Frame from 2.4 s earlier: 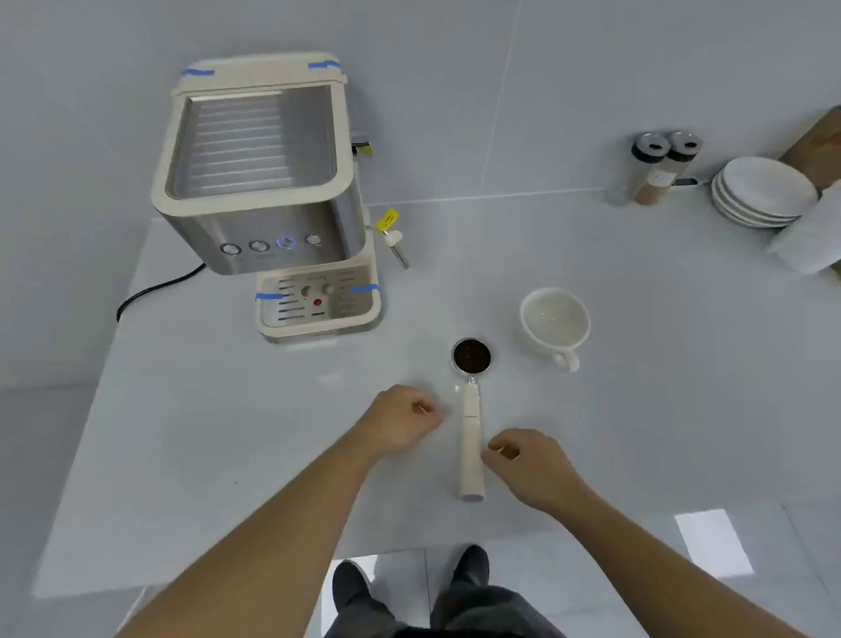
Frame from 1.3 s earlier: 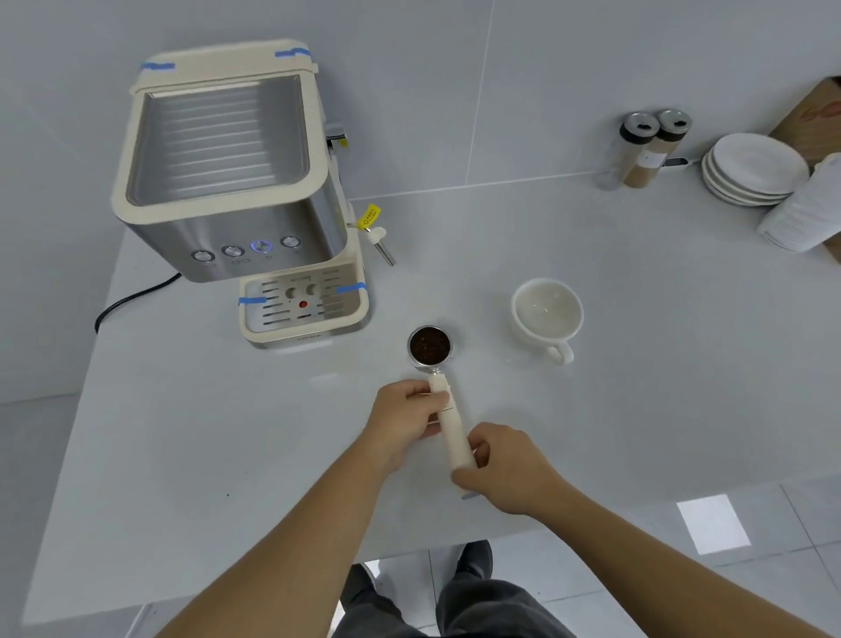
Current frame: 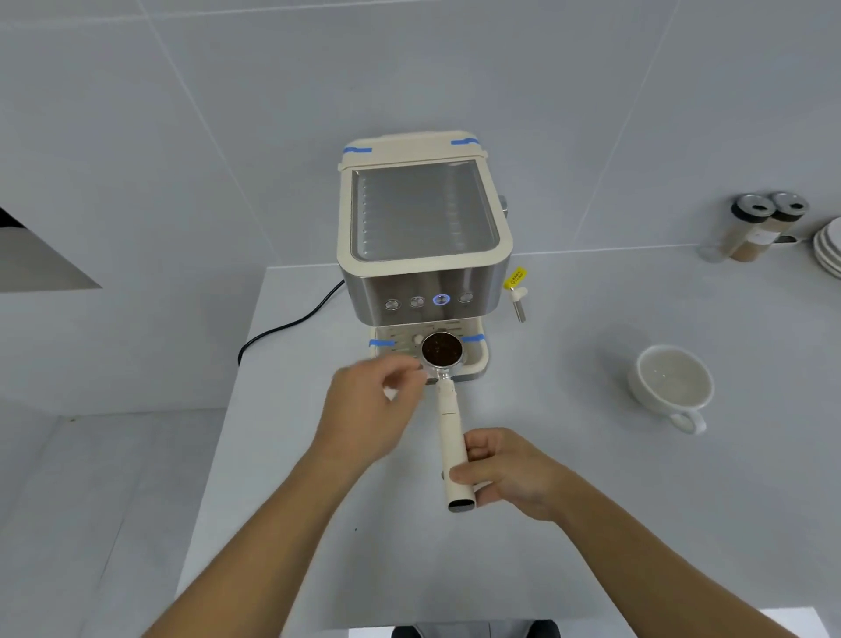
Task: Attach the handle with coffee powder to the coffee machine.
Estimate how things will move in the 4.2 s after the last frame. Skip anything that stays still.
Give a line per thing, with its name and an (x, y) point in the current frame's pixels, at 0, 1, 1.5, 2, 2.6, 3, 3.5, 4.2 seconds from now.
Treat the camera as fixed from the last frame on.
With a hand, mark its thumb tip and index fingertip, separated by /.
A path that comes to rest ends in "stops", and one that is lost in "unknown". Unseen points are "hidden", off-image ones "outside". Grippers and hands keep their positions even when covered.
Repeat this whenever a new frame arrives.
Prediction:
cream-handled portafilter: (449, 414) (429, 348) (407, 343) (388, 342) (380, 339) (382, 338) (372, 336) (366, 335)
left hand: (420, 373)/(425, 374) (451, 233)/(443, 196) (453, 233)/(444, 198) (453, 233)/(444, 195) (453, 232)/(444, 196) (453, 233)/(443, 195) (444, 233)/(445, 196) (437, 234)/(442, 197)
right hand: (451, 478)/(443, 462) (419, 400)/(415, 380) (377, 386)/(385, 370) (353, 374)/(366, 354) (338, 369)/(357, 348) (340, 363)/(363, 341) (327, 355)/(353, 336) (321, 349)/(348, 333)

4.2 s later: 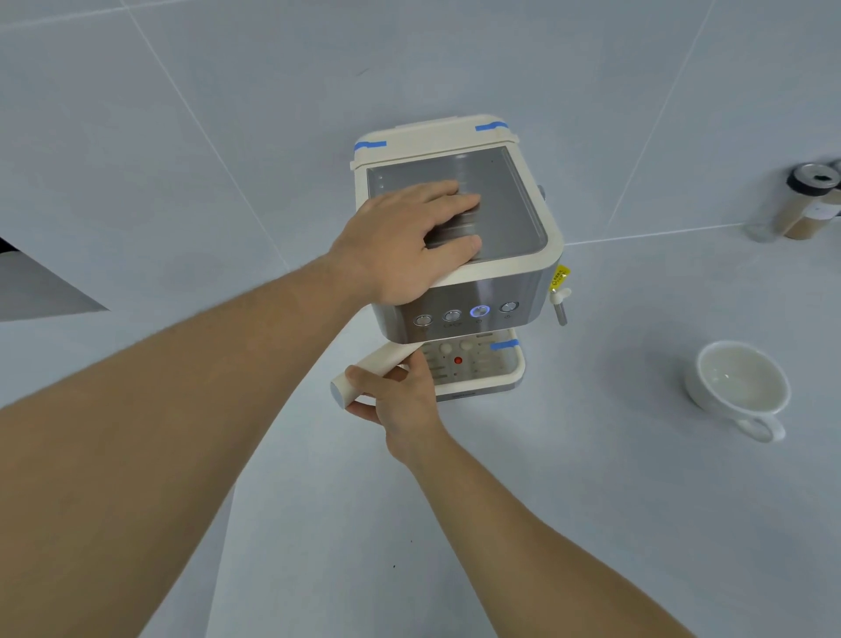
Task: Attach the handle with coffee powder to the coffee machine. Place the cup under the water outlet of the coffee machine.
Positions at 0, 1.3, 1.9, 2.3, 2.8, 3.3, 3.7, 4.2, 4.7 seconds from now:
cream-handled portafilter: (394, 354) (397, 356) (434, 363) (441, 364) (469, 362) stops
left hand: (472, 236)/(474, 192) (474, 235)/(476, 191) (475, 237)/(475, 193) (497, 230)/(482, 198) (492, 231)/(486, 192) (494, 231)/(481, 199) (546, 273)/(543, 263) (695, 424)/(702, 422) (746, 407)/(744, 410)
right hand: (345, 372)/(372, 349) (350, 380)/(377, 351) (406, 418)/(408, 378) (425, 387)/(415, 378) (465, 391)/(452, 386) (471, 402)/(460, 404) (598, 371)/(574, 370) (837, 345)/(821, 344) (794, 384)/(773, 370)

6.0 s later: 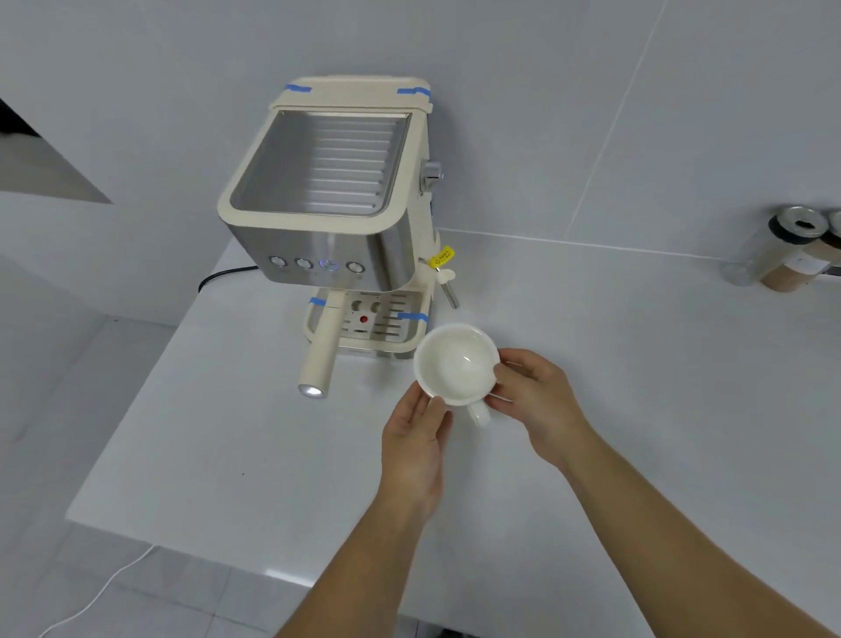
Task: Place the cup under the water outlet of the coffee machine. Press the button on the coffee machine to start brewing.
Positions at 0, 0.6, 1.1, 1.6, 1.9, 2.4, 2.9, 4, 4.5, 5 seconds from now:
white cup: (457, 366) (394, 328) (380, 316) (375, 310) stops
left hand: (448, 394)/(441, 372) (386, 357)/(380, 340) (381, 346)/(367, 330) (384, 342)/(359, 319) (383, 340)/(361, 319) (387, 376)/(378, 355) (293, 357)/(299, 321) (256, 238)/(281, 178) (253, 237)/(285, 179) (260, 236)/(285, 175)
right hand: (495, 374)/(487, 359) (422, 338)/(419, 323) (407, 314)/(395, 301) (397, 306)/(383, 298) (394, 308)/(381, 300) (412, 331)/(394, 330) (409, 267)/(392, 255) (339, 263)/(350, 204) (324, 263)/(350, 187) (323, 257)/(347, 184)

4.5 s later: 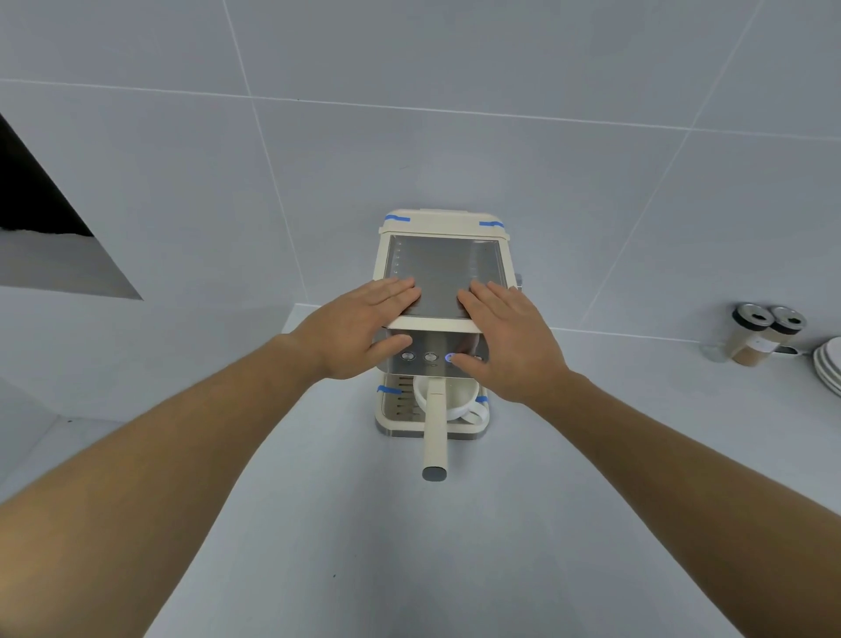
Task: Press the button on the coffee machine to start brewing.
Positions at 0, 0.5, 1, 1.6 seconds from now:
left hand: (406, 336)/(412, 288) (406, 335)/(413, 286) (408, 334)/(415, 283) (406, 331)/(402, 329)
right hand: (450, 356)/(465, 295) (451, 351)/(464, 293) (456, 336)/(460, 294) (494, 334)/(499, 332)

